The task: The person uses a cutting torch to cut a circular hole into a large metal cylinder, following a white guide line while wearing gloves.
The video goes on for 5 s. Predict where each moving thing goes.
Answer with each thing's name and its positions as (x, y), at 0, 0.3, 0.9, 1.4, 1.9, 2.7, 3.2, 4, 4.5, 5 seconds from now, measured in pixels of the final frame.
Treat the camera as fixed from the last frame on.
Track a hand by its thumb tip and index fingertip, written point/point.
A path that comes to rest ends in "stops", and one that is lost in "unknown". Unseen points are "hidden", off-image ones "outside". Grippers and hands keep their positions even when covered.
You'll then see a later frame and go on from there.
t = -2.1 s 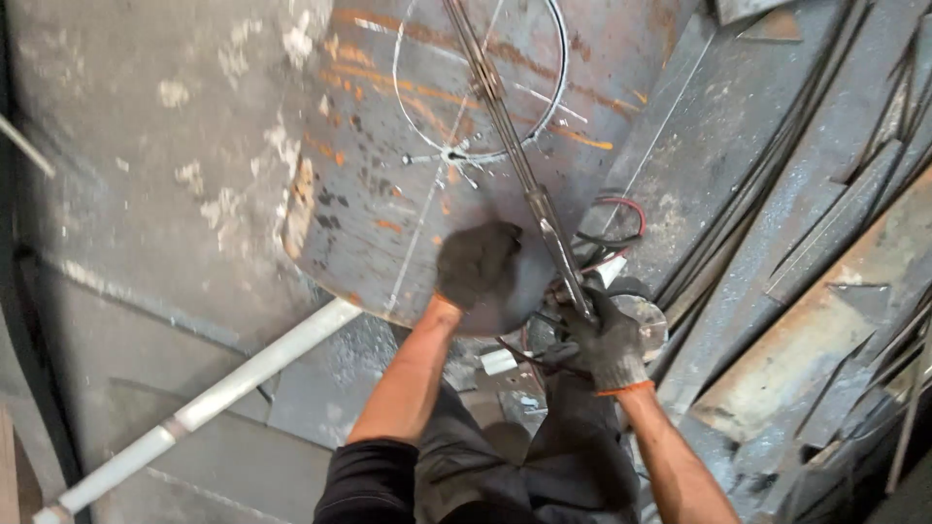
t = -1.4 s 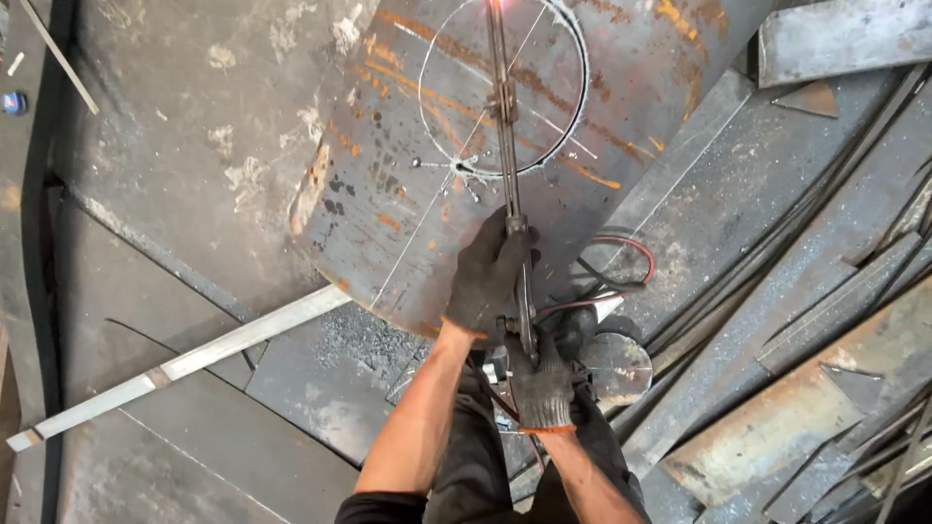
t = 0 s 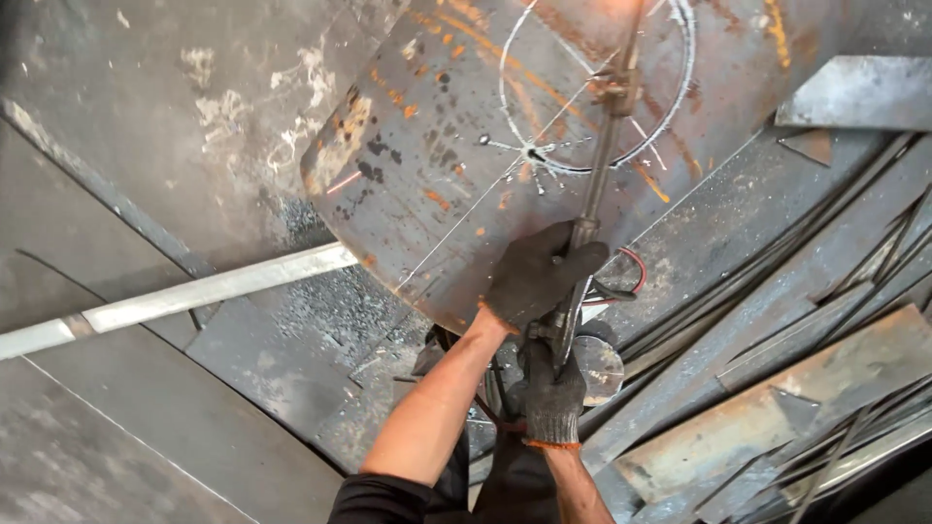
long metal cutting torch: (591, 204) (580, 207) (581, 207) (584, 205) (586, 205) (591, 207) (600, 208) (609, 210) (613, 211) (618, 210)
left hand: (600, 254)/(592, 233) (585, 255)/(585, 259) (577, 255)/(574, 243) (578, 254)/(575, 240) (584, 252)/(579, 243) (590, 251)/(585, 245) (601, 253)/(594, 253) (614, 257)/(605, 259) (619, 257)/(610, 255) (626, 256)/(619, 251)
right hand: (538, 347)/(535, 349) (527, 347)/(526, 351) (532, 348)/(527, 359) (534, 349)/(529, 359) (538, 349)/(534, 361) (543, 349)/(537, 369) (558, 352)/(553, 364) (574, 355)/(570, 371) (583, 354)/(579, 369) (589, 355)/(585, 369)

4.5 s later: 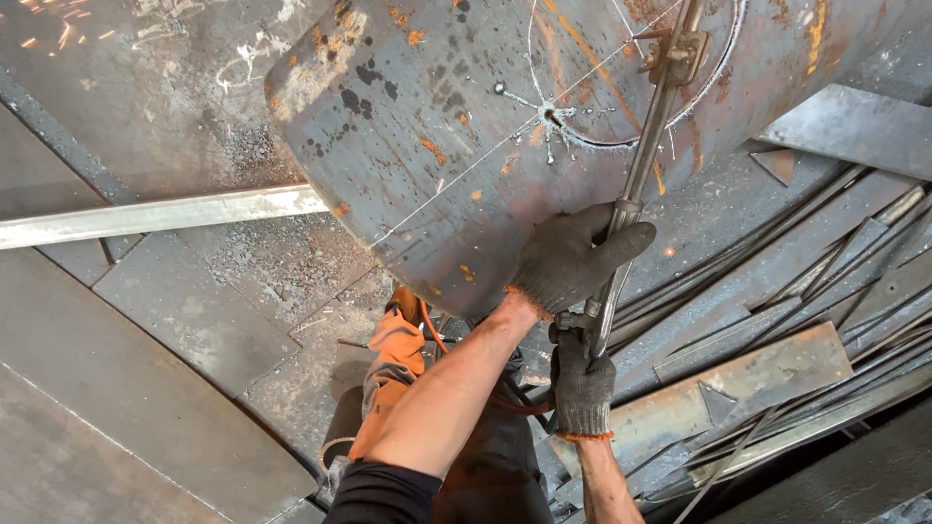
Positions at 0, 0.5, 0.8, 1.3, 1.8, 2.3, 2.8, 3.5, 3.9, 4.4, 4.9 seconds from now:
long metal cutting torch: (632, 188) (638, 187) (641, 187) (649, 187) (656, 187) (662, 184) (668, 183) (678, 181) (681, 180) (689, 179) (696, 179)
left hand: (650, 237)/(630, 234) (657, 236)/(640, 231) (662, 236)/(647, 232) (672, 235)/(654, 234) (682, 234)/(664, 231) (690, 233)/(671, 231) (701, 232)/(681, 230) (718, 231)/(696, 229) (726, 231)/(703, 229) (734, 230)/(709, 228) (745, 229)/(719, 234)
right hand: (568, 335)/(561, 350) (576, 336)/(569, 350) (584, 337)/(575, 353) (596, 339)/(588, 357) (605, 339)/(597, 351) (614, 341)/(606, 359) (626, 341)/(618, 354) (643, 342)/(639, 361) (652, 342)/(647, 358) (663, 342)/(659, 359) (675, 341)/(670, 351)

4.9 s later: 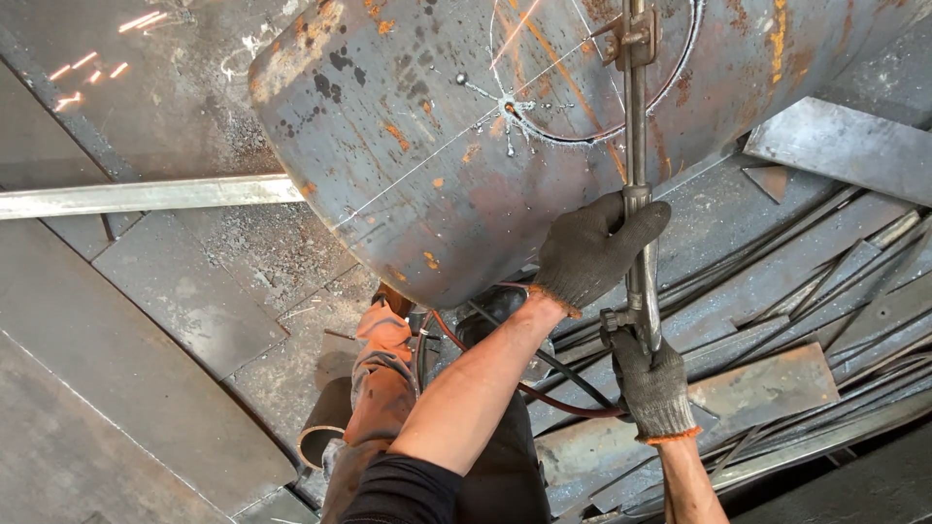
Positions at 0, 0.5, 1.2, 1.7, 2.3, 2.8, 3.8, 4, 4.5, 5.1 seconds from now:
long metal cutting torch: (636, 172) (644, 169) (634, 169) (628, 170) (615, 172) (605, 171) (587, 174) (582, 174) (576, 174) (604, 174)
left hand: (664, 217)/(649, 225) (676, 210)/(663, 209) (674, 201)/(661, 214) (652, 216)/(638, 213) (633, 217)/(622, 221) (619, 220)/(611, 224) (592, 219)/(590, 233) (585, 219)/(584, 230) (577, 219)/(578, 226) (617, 224)/(609, 229)
right hand: (618, 336)/(615, 346) (637, 334)/(635, 346) (618, 333)/(615, 330) (609, 334)/(603, 340) (590, 334)/(585, 342) (575, 334)/(572, 344) (549, 333)/(546, 346) (544, 336)/(540, 351) (535, 333)/(534, 346) (574, 337)/(570, 358)

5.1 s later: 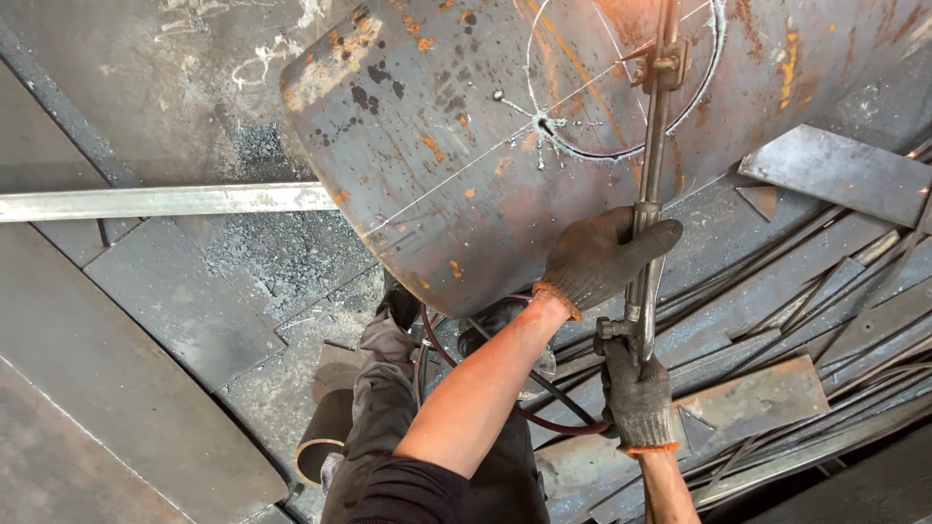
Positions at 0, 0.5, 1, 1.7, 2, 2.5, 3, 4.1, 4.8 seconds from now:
long metal cutting torch: (650, 188) (665, 186) (673, 185) (677, 181) (677, 182) (680, 180) (683, 181) (685, 180) (691, 181)
left hand: (676, 233)/(658, 239) (703, 233)/(679, 244) (717, 228)/(692, 241) (722, 226)/(698, 234) (721, 223)/(700, 230) (725, 223)/(702, 226) (739, 227)/(707, 244) (731, 221)/(705, 237) (737, 220)/(711, 234)
right hand: (612, 344)/(607, 365) (636, 344)/(633, 363) (653, 342)/(650, 359) (661, 341)/(658, 359) (664, 342)/(662, 359) (670, 342)/(667, 356) (674, 342)/(673, 362) (675, 342)/(673, 365) (688, 342)/(682, 360)

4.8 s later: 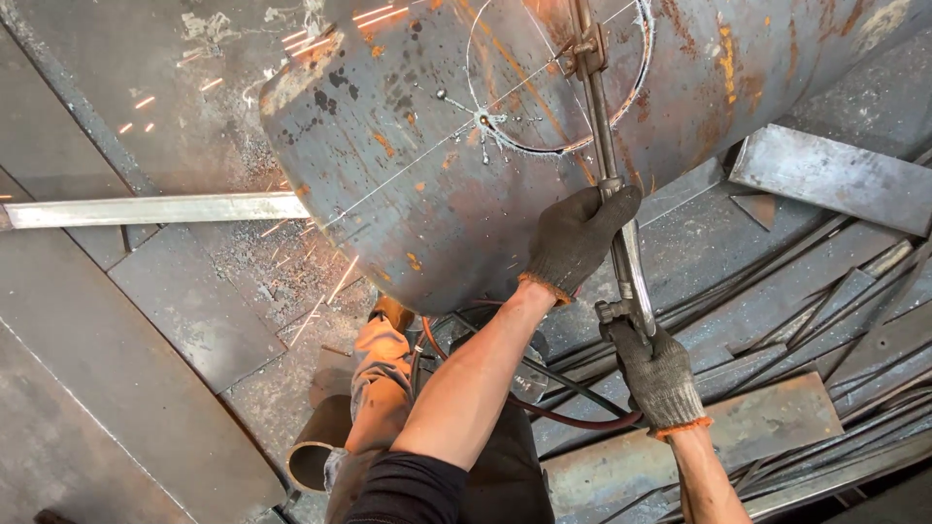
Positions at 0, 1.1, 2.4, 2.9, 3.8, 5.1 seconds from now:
left hand: (634, 196)/(625, 214) (652, 194)/(646, 210) (650, 197)/(637, 211) (646, 197)/(642, 202) (639, 200)/(633, 209) (653, 196)/(645, 212)
right hand: (618, 328)/(618, 349) (639, 324)/(641, 341) (634, 325)/(632, 337) (642, 326)/(645, 335) (630, 325)/(631, 331) (643, 324)/(640, 326)

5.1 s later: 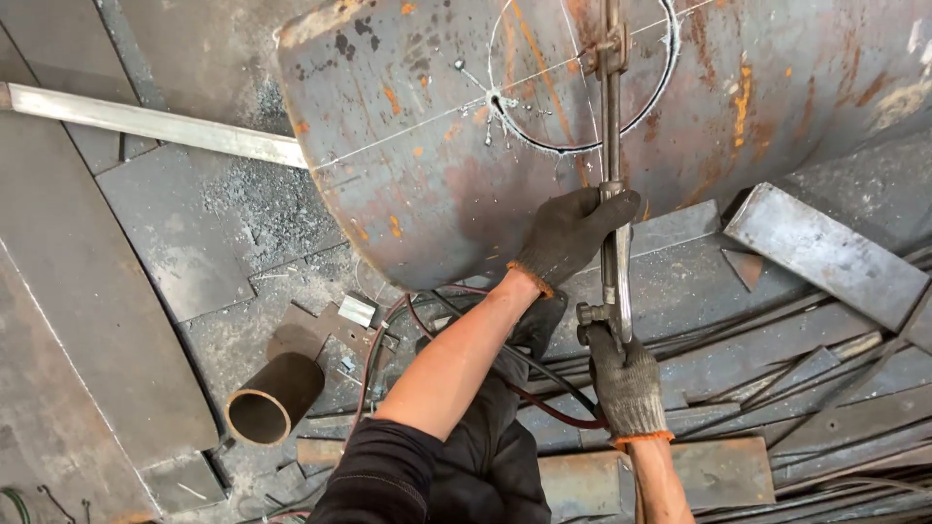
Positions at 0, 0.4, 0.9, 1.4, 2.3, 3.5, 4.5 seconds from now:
long metal cutting torch: (612, 169) (615, 164) (617, 164) (618, 163) (633, 162) (640, 158) (650, 149)
left hand: (632, 202)/(622, 221) (636, 197)/(624, 220) (638, 196)/(630, 223) (642, 194)/(636, 220) (658, 193)/(646, 218) (668, 186)/(656, 213) (684, 177)/(672, 203)
right hand: (597, 332)/(595, 336) (599, 331)/(596, 343) (602, 330)/(600, 341) (608, 328)/(604, 346) (627, 327)/(625, 349) (645, 325)/(645, 345) (669, 317)/(666, 335)

